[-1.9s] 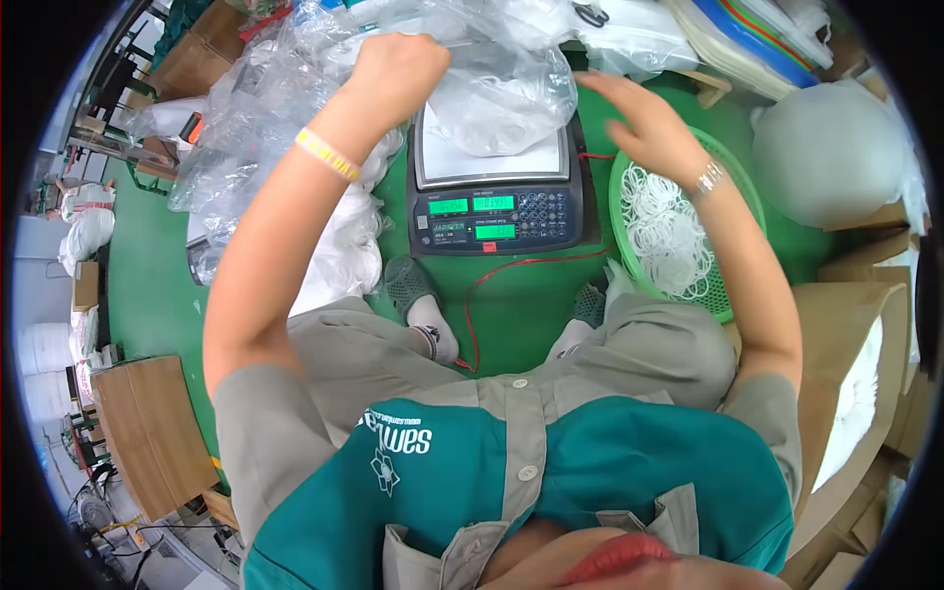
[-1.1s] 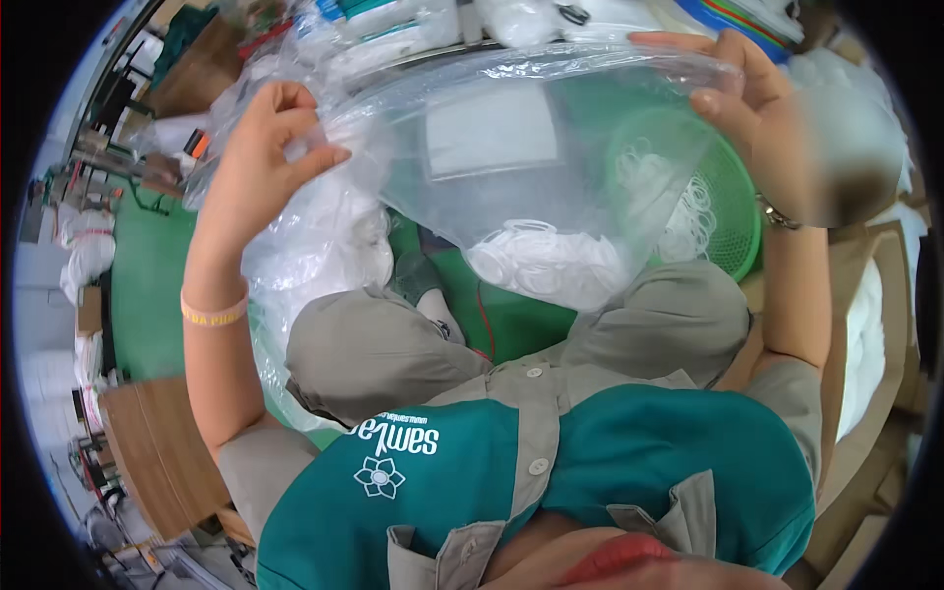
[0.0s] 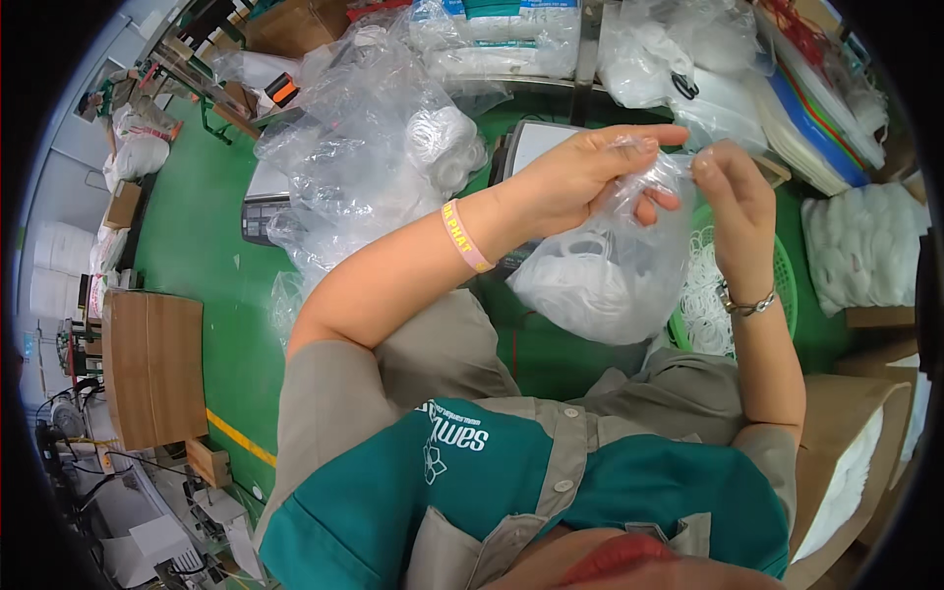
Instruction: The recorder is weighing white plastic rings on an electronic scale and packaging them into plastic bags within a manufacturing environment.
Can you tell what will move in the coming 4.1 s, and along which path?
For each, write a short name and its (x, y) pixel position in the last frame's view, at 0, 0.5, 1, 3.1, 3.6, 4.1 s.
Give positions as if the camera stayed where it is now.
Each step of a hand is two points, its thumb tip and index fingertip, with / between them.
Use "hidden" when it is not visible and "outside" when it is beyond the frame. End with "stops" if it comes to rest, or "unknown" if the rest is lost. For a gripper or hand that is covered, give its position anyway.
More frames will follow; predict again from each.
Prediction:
clear plastic bag of white rings: (608, 263) (604, 240) (630, 259) hidden hidden hidden
clear plastic bag of white rings: hidden hidden hidden (348, 326) (308, 351) (362, 218)
left hand: (662, 152)/(686, 157) (627, 170)/(633, 146) (593, 203)/(550, 196) (324, 273)/(310, 249) (231, 255)/(233, 246) (216, 22)/outside
right hand: (691, 177)/(692, 178) (636, 211)/(628, 210) (715, 176)/(725, 208) unknown

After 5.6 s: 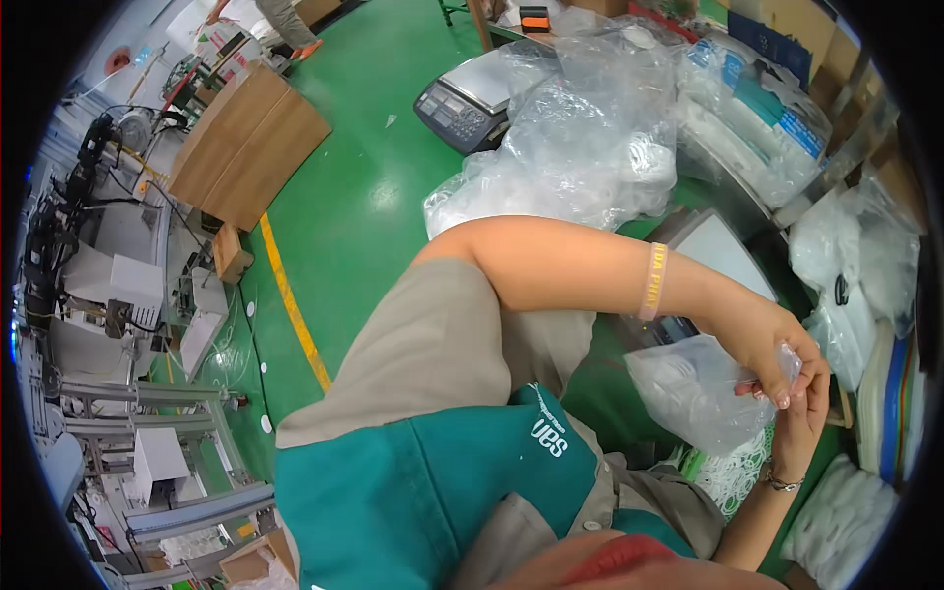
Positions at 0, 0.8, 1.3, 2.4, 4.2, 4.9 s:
clear plastic bag of white rings: (701, 391) (702, 348) (687, 362) (736, 362) hidden hidden
clear plastic bag of white rings: hidden hidden hidden hidden (562, 200) (772, 332)
left hand: (786, 412)/(783, 403) (783, 355)/(793, 334) (771, 367)/(796, 341) (718, 316)/(749, 270) (563, 146)/(551, 143) (705, 222)/(677, 214)
right hand: (795, 393)/(796, 363) (818, 372)/(813, 371) (763, 369)/(794, 333) (845, 416)/(823, 423) unknown

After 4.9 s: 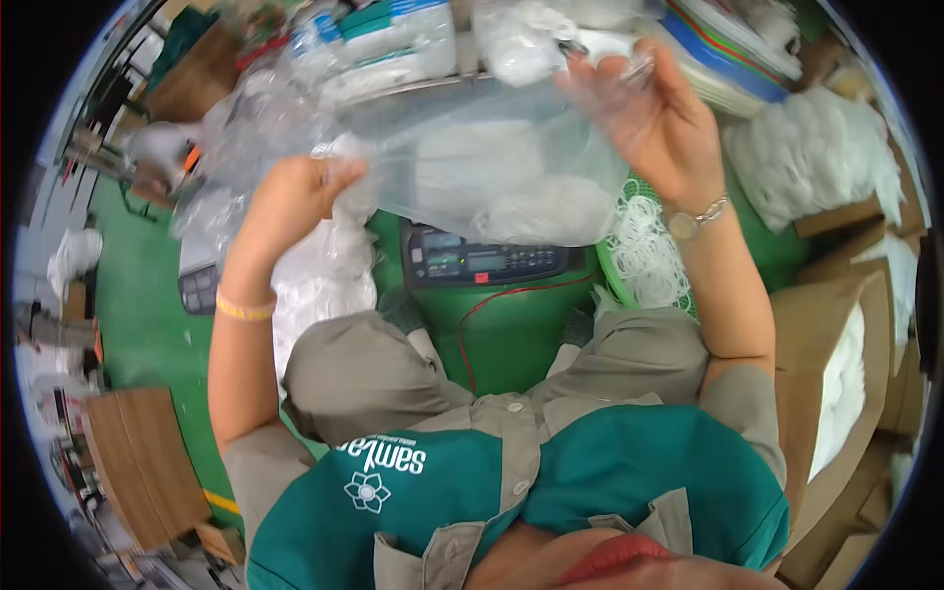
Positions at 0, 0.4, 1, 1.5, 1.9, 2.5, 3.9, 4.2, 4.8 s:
clear plastic bag of white rings: (494, 170) (504, 260) (577, 264) (513, 259) (553, 285) (556, 213) hidden hidden hidden
clear plastic bag of white rings: hidden hidden hidden hidden hidden hidden (282, 264) (285, 227) (570, 208)
left hand: (364, 174)/(345, 195) (409, 96)/(510, 136) (526, 202)/(522, 192) (492, 234)/(485, 196) (483, 199)/(463, 197) (473, 199)/(484, 131) (246, 269)/(211, 253) (245, 183)/(242, 177) (346, 186)/(337, 172)
right hand: (659, 50)/(646, 54) (603, 112)/(602, 123) (540, 161)/(537, 177) (514, 233)/(494, 179) (506, 164)/(516, 219) (545, 184)/(532, 157) unknown

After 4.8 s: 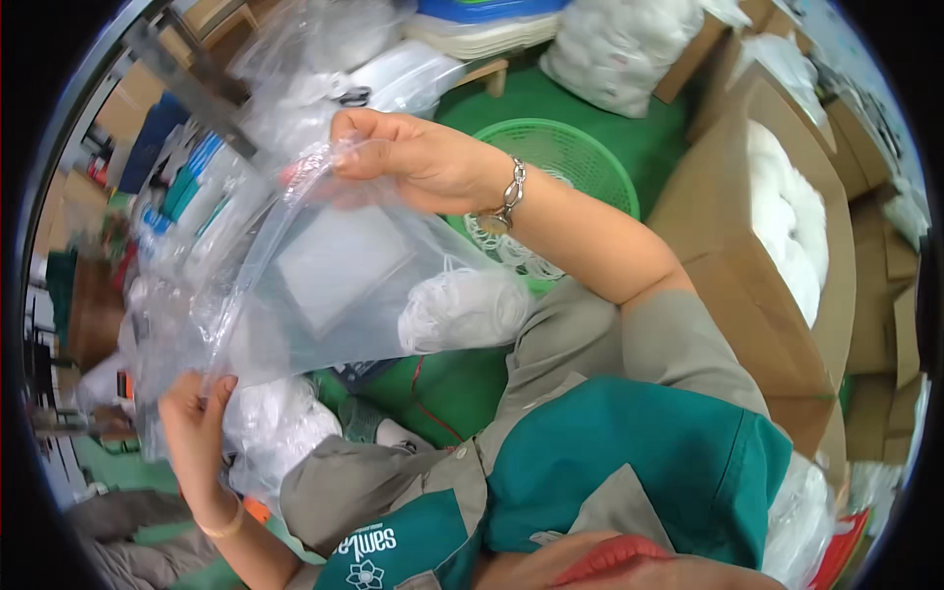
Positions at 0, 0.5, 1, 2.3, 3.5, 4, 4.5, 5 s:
clear plastic bag of white rings: (383, 280) (394, 354) (430, 363) (381, 346) (826, 214) hidden hidden hidden
clear plastic bag of white rings: hidden hidden hidden hidden hidden hidden (352, 519) (355, 541)
left hand: (223, 385)/(212, 377) (223, 351)/(229, 261) (300, 356)/(299, 328) (262, 377)/(241, 360) (206, 427)/(164, 409) (264, 453)/(236, 449) (311, 486)/(288, 483) (357, 558)/(351, 558)
right hand: (335, 169)/(336, 168) (307, 254)/(311, 257) (311, 307)/(326, 310) (348, 273)/(368, 287) (721, 127)/(764, 94) unknown

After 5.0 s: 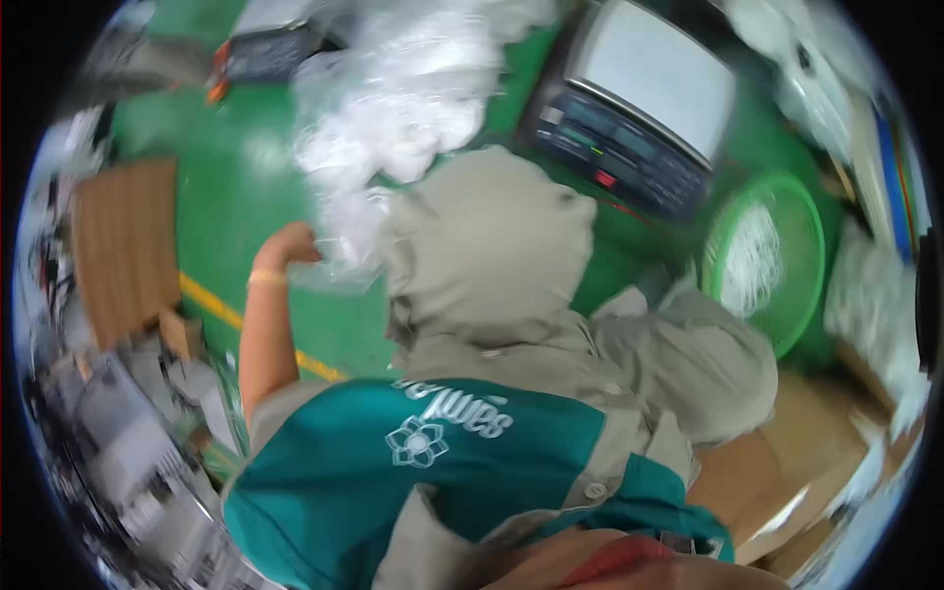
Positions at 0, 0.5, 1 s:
clear plastic bag of white rings: (345, 229) outside hidden
right hand: (649, 358)/(652, 354) (687, 457)/(680, 454) outside

